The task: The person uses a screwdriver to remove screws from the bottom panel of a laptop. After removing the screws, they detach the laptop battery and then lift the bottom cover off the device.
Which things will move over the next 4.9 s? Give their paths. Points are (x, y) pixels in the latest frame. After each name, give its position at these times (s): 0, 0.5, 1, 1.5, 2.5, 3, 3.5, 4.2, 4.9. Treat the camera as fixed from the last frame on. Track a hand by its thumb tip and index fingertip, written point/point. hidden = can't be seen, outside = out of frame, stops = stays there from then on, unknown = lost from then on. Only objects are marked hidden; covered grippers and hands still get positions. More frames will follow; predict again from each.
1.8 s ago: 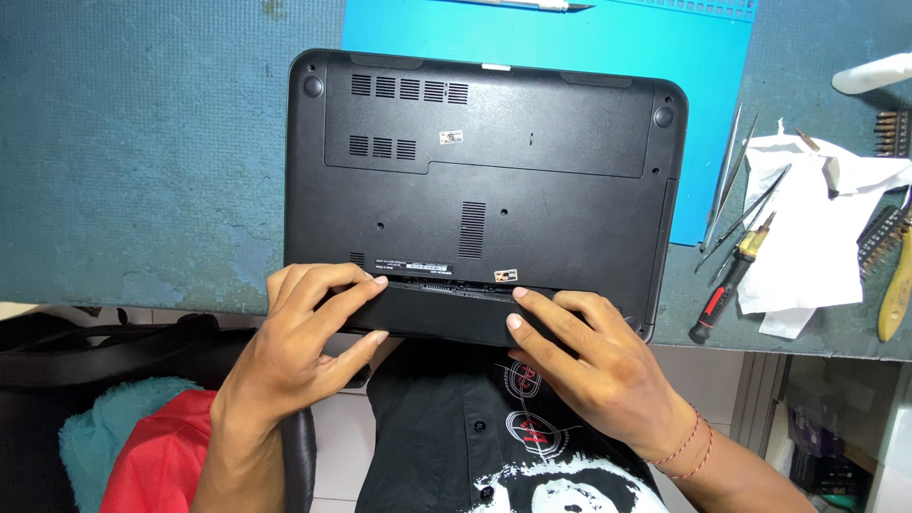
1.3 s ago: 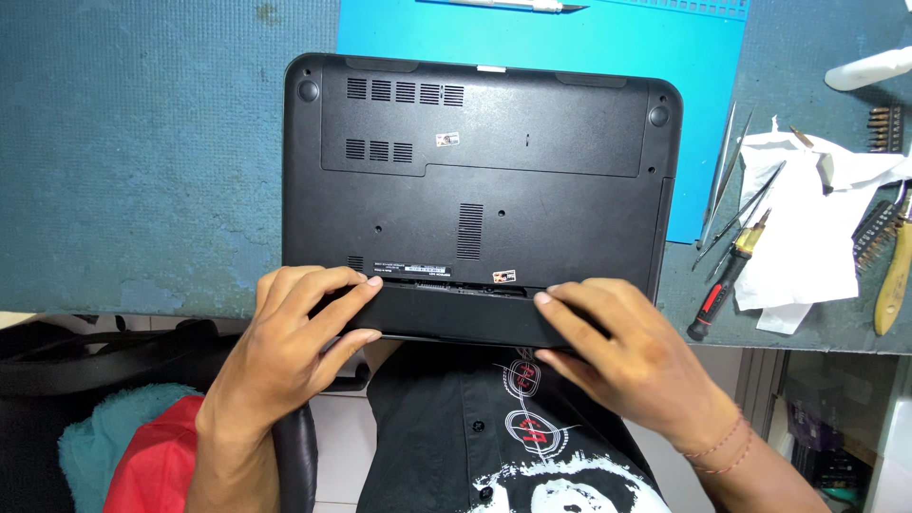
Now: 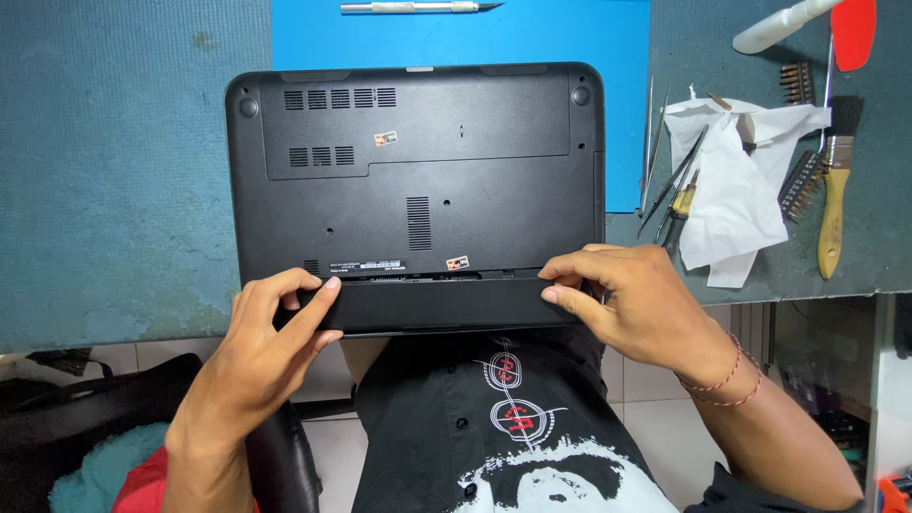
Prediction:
long black laptop battery: (442, 304) (442, 301) (442, 304) (444, 307) (422, 312) (416, 305) (416, 304) (442, 302) (441, 298)
left hand: (331, 330)/(331, 284) (331, 330)/(334, 283) (333, 331)/(337, 281) (332, 331)/(330, 287) (287, 335)/(293, 312) (292, 332)/(292, 301) (348, 337)/(316, 278) (415, 324)/(411, 274) (420, 324)/(410, 270)
right hand: (546, 294)/(543, 280) (541, 291)/(542, 274) (551, 311)/(537, 279) (567, 324)/(562, 315) (554, 324)/(546, 306) (544, 327)/(523, 280) (545, 326)/(520, 278) (543, 326)/(539, 269) (526, 324)/(529, 269)

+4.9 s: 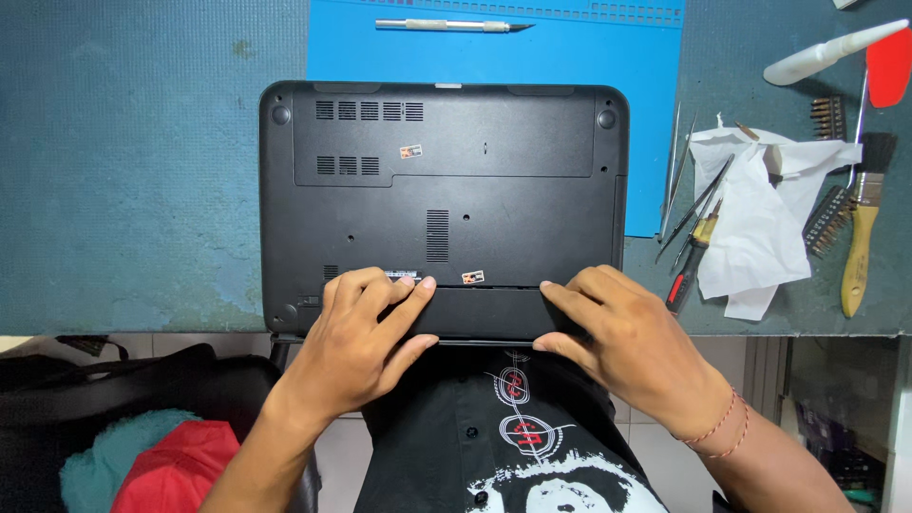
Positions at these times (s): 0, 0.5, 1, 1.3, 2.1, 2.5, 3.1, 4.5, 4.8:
long black laptop battery: (456, 312) (463, 315) (446, 314) (443, 314) (440, 313) (440, 311) (432, 310) (448, 309) (448, 309)
left hand: (434, 336)/(428, 282) (432, 338)/(431, 291) (327, 339)/(316, 294) (316, 335)/(304, 316) (313, 333)/(306, 315) (321, 340)/(315, 306) (393, 332)/(371, 286) (407, 338)/(401, 291) (352, 337)/(338, 290)
right hand: (539, 343)/(546, 288) (538, 342)/(547, 293) (535, 343)/(573, 323) (534, 341)/(559, 310) (531, 341)/(545, 296) (521, 341)/(535, 290) (413, 342)/(432, 288) (543, 338)/(558, 274) (548, 344)/(561, 290)

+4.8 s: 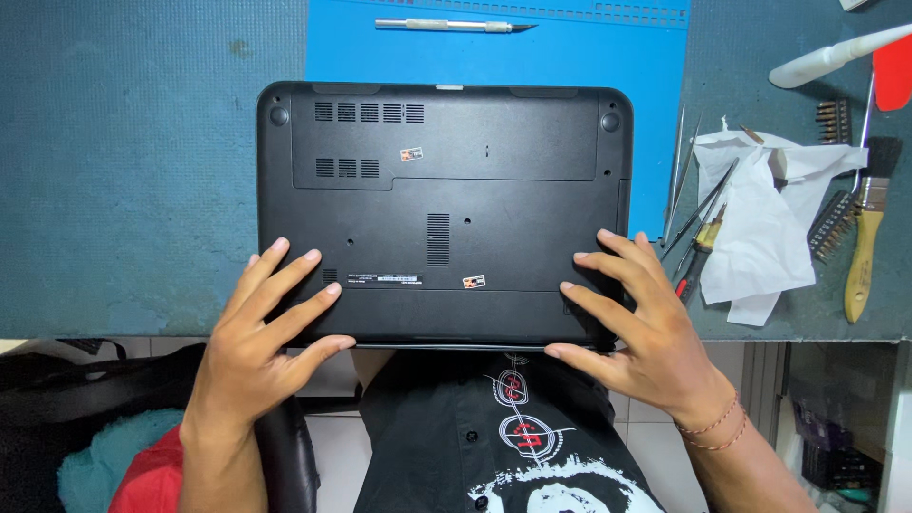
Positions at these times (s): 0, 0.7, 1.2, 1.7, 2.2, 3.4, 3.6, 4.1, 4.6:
black laptop: (443, 214) (443, 214) (443, 214) (443, 214) (446, 218) (447, 219) (452, 227) (441, 247) (430, 297)
long black laptop battery: (452, 315) (452, 315) (452, 315) (452, 315) (443, 308) (438, 305) (439, 313) (434, 334) (429, 383)
left hand: (349, 342)/(335, 294) (328, 339)/(300, 302) (373, 340)/(340, 294) (456, 339)/(446, 295) (331, 315)/(271, 262) (365, 321)/(255, 264) (320, 296)/(267, 280) (291, 303)/(271, 318) (209, 385)/(226, 386)
right hand: (548, 349)/(562, 294) (418, 343)/(409, 295) (548, 318)/(576, 332) (576, 320)/(589, 314) (624, 306)/(633, 270) (562, 346)/(605, 292) (564, 343)/(632, 327) (565, 366)/(623, 329) (599, 425)/(651, 394)

